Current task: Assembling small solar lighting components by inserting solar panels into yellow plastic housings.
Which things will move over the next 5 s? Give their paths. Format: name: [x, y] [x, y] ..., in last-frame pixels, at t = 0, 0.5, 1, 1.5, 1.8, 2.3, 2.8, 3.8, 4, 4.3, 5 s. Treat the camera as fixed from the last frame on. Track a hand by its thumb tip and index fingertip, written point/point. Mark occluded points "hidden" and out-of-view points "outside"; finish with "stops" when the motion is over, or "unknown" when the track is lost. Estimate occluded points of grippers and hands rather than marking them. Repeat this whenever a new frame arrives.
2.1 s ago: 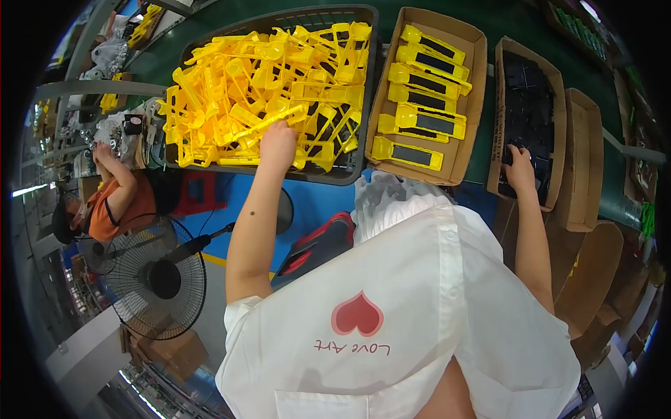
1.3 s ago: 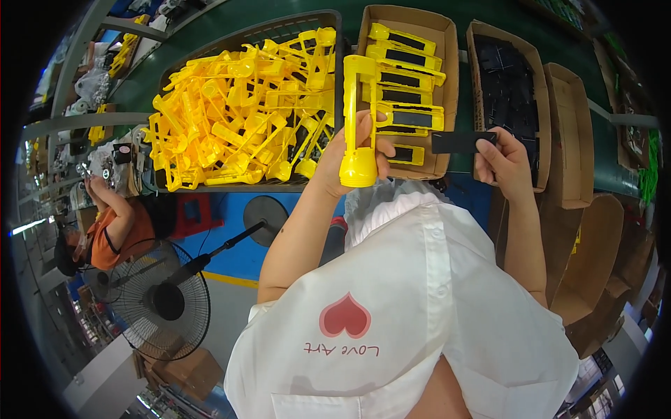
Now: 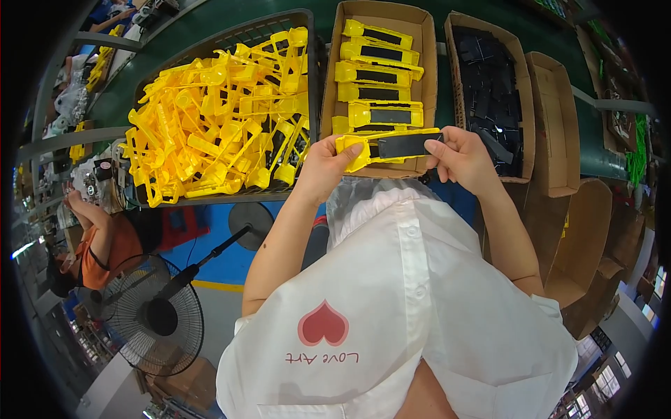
yellow plastic housing: [386, 147] [385, 144] [409, 150] [413, 149] [400, 151] [375, 150] [375, 150] [375, 150] [375, 150] [375, 150] hidden
black solar panel: [409, 146] [401, 142] [412, 149] [413, 151] [402, 151] [378, 150] [378, 150] [378, 150] [378, 150] [378, 150] hidden
yellow plastic housing: hidden hidden hidden hidden hidden hidden hidden [216, 150] [212, 145] [388, 107] [384, 153]
black solar panel: hidden hidden hidden hidden hidden hidden hidden [447, 125] [440, 125] [425, 129] [401, 152]
left hand: [361, 144]/[361, 142] [364, 143]/[366, 140] [390, 157]/[383, 148] [400, 151]/[388, 144] [383, 157]/[381, 141] [359, 104]/[356, 88] [225, 160]/[219, 156] [233, 171]/[227, 165] [213, 147]/[209, 143] [363, 144]/[376, 135] [362, 153]/[365, 151]
right hand: [427, 143]/[431, 152] [414, 141]/[422, 150] [425, 144]/[437, 147] [410, 151]/[423, 140] [409, 164]/[419, 147] [481, 148]/[491, 141] [486, 147]/[495, 144] [439, 133]/[439, 130] [431, 133]/[429, 126] [416, 131]/[411, 121] [422, 148]/[434, 156]

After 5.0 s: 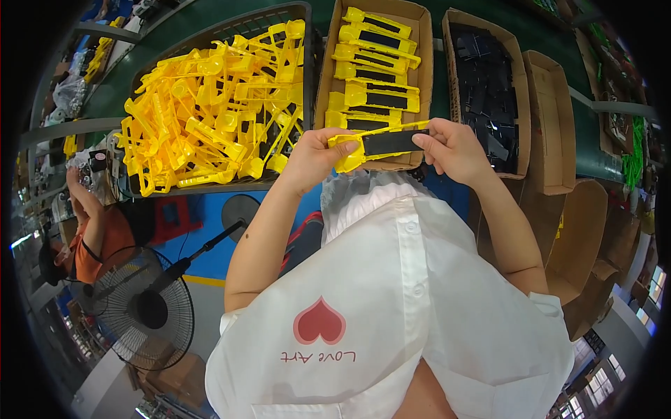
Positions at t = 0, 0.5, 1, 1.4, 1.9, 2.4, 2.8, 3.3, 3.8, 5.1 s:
yellow plastic housing: [377, 144] [375, 141] [389, 147] [398, 142] [373, 121] [370, 145] [370, 145] [370, 145] hidden hidden
black solar panel: [394, 141] [391, 139] [392, 146] [402, 142] [386, 144] [374, 145] [374, 145] [374, 145] hidden hidden
yellow plastic housing: hidden hidden hidden hidden hidden hidden [229, 115] [322, 97] [408, 96] [380, 152]
black solar panel: hidden hidden hidden hidden hidden hidden hidden [503, 133] [427, 124] [397, 149]
left hand: [356, 143]/[358, 142] [356, 142]/[359, 141] [375, 152]/[361, 147] [396, 133]/[388, 139] [386, 109]/[388, 127] [271, 136]/[264, 125] [229, 134]/[227, 139] [318, 128]/[323, 115] [392, 129]/[405, 120] [364, 154]/[366, 151]
right hand: [416, 139]/[427, 147] [412, 132]/[422, 138] [404, 144]/[423, 140] [413, 134]/[414, 132] [464, 136]/[478, 133] [486, 136]/[498, 131] [494, 135]/[504, 135] [491, 140]/[499, 140] [433, 127]/[431, 120] [406, 142]/[417, 148]

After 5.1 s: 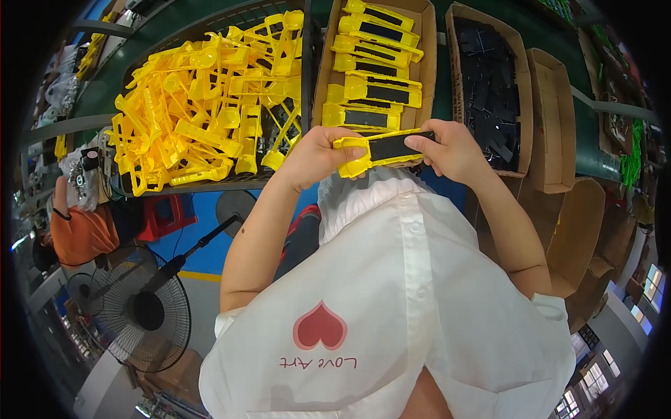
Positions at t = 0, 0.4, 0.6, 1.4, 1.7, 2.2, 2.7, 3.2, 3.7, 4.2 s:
yellow plastic housing: [382, 149] [386, 145] [394, 143] [369, 140] [369, 140] [369, 140] [369, 140] [369, 140] hidden hidden
black solar panel: [399, 146] [393, 143] [398, 141] [374, 139] [374, 139] [374, 139] [374, 139] [374, 139] hidden hidden
yellow plastic housing: [284, 136] [284, 136] [284, 136] [282, 133] [278, 126] [237, 113] [349, 101] [364, 97] [374, 146] [384, 143]
black solar panel: hidden hidden hidden hidden [481, 125] [481, 133] [433, 106] [407, 119] [394, 142] [389, 141]
left hand: [364, 151]/[366, 147] [361, 150]/[360, 145] [390, 151]/[368, 147] [279, 158]/[269, 147] [280, 155]/[263, 139] [235, 127]/[258, 131] [336, 127]/[350, 119] [342, 125]/[342, 113] [352, 145]/[357, 142] [357, 143]/[362, 138]
right hand: [408, 139]/[419, 144] [408, 141]/[427, 141] [409, 139]/[427, 139] [470, 116]/[483, 108] [481, 137]/[494, 133] [480, 142]/[487, 141] [449, 119]/[441, 119] [426, 135]/[429, 138] [408, 140]/[417, 143] [404, 137]/[422, 133]

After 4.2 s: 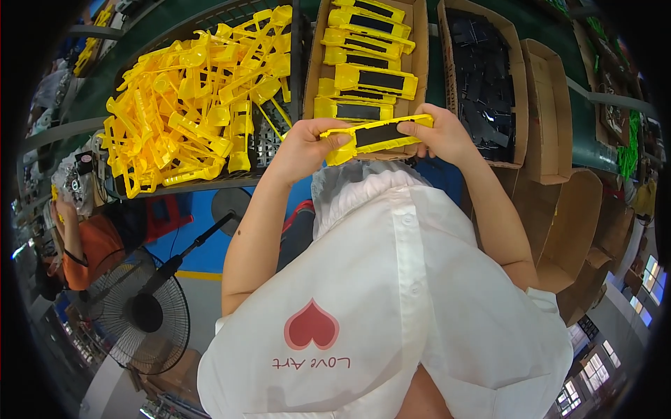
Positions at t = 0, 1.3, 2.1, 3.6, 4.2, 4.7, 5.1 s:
yellow plastic housing: hidden hidden [248, 104] [384, 116] [383, 133] [398, 142] [394, 131]
black solar panel: hidden hidden [486, 123] [405, 117] [391, 132] [401, 142] [398, 130]
left hand: [350, 136]/[355, 130] [378, 139]/[372, 134] [211, 89]/[210, 82] [360, 119]/[363, 116] [354, 132]/[360, 128] [395, 148]/[374, 144] [395, 131]/[380, 117]
right hand: [398, 129]/[416, 125] [482, 114]/[486, 123] [489, 112]/[490, 114] [422, 119]/[427, 121] [409, 129]/[443, 124] [409, 139]/[431, 138] [415, 149]/[422, 127]

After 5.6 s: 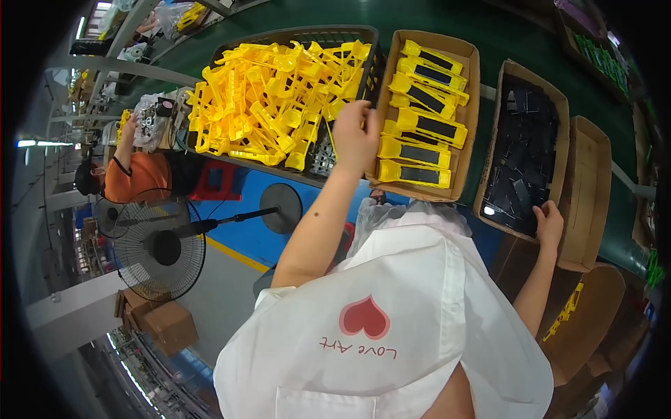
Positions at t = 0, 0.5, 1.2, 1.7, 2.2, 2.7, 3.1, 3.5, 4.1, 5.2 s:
yellow plastic housing: hidden hidden [329, 89] [354, 76] [431, 143] [390, 124] [399, 162] [410, 158] [430, 172] [412, 172]
black solar panel: hidden hidden [518, 198] [458, 160] [434, 163] [423, 164] [412, 161] [417, 156] [433, 174] [412, 169]
left hand: [371, 117]/[367, 108] [346, 95]/[353, 72] [313, 64]/[319, 61] [333, 117]/[340, 109] [399, 150]/[414, 148] [370, 140]/[378, 134] [379, 155]/[384, 154] [385, 155]/[388, 153] [428, 170]/[415, 164] [342, 108]/[345, 103]
right hand: [535, 206]/[542, 211] [523, 194]/[528, 200] [515, 200]/[518, 202] [456, 164]/[459, 157] [421, 169]/[425, 153] [442, 166]/[445, 170] [429, 161]/[438, 173] [433, 160]/[463, 154] [430, 175]/[461, 171] [519, 209]/[531, 204]

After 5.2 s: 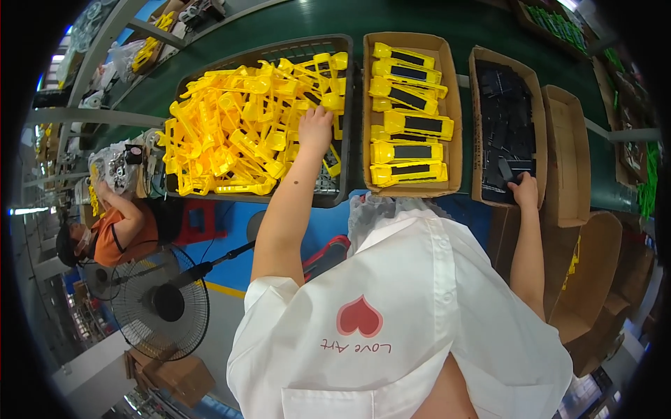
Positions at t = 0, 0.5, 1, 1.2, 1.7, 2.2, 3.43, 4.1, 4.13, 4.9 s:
yellow plastic housing: hidden [295, 104] [346, 157] [358, 162] [390, 105] [443, 129] [408, 166] [404, 165] [407, 166] [412, 174]
black solar panel: hidden hidden hidden hidden [478, 147] [449, 163] [425, 164] [406, 166] [410, 167] [413, 174]
left hand: [324, 121]/[326, 116] [265, 100]/[256, 94] [309, 124]/[310, 108] [328, 119]/[330, 106] [374, 133]/[385, 131] [424, 152]/[426, 140] [389, 161]/[392, 159] [381, 167]/[381, 162] [383, 170]/[382, 162] [404, 196]/[406, 158]
right hand: [509, 184]/[520, 176] [512, 180]/[517, 179] [530, 174]/[529, 172] [531, 172]/[526, 168] [484, 161]/[488, 145] [454, 162]/[454, 174] [443, 164]/[442, 171] [425, 169]/[441, 154] [424, 170]/[438, 158] [487, 173]/[503, 166]

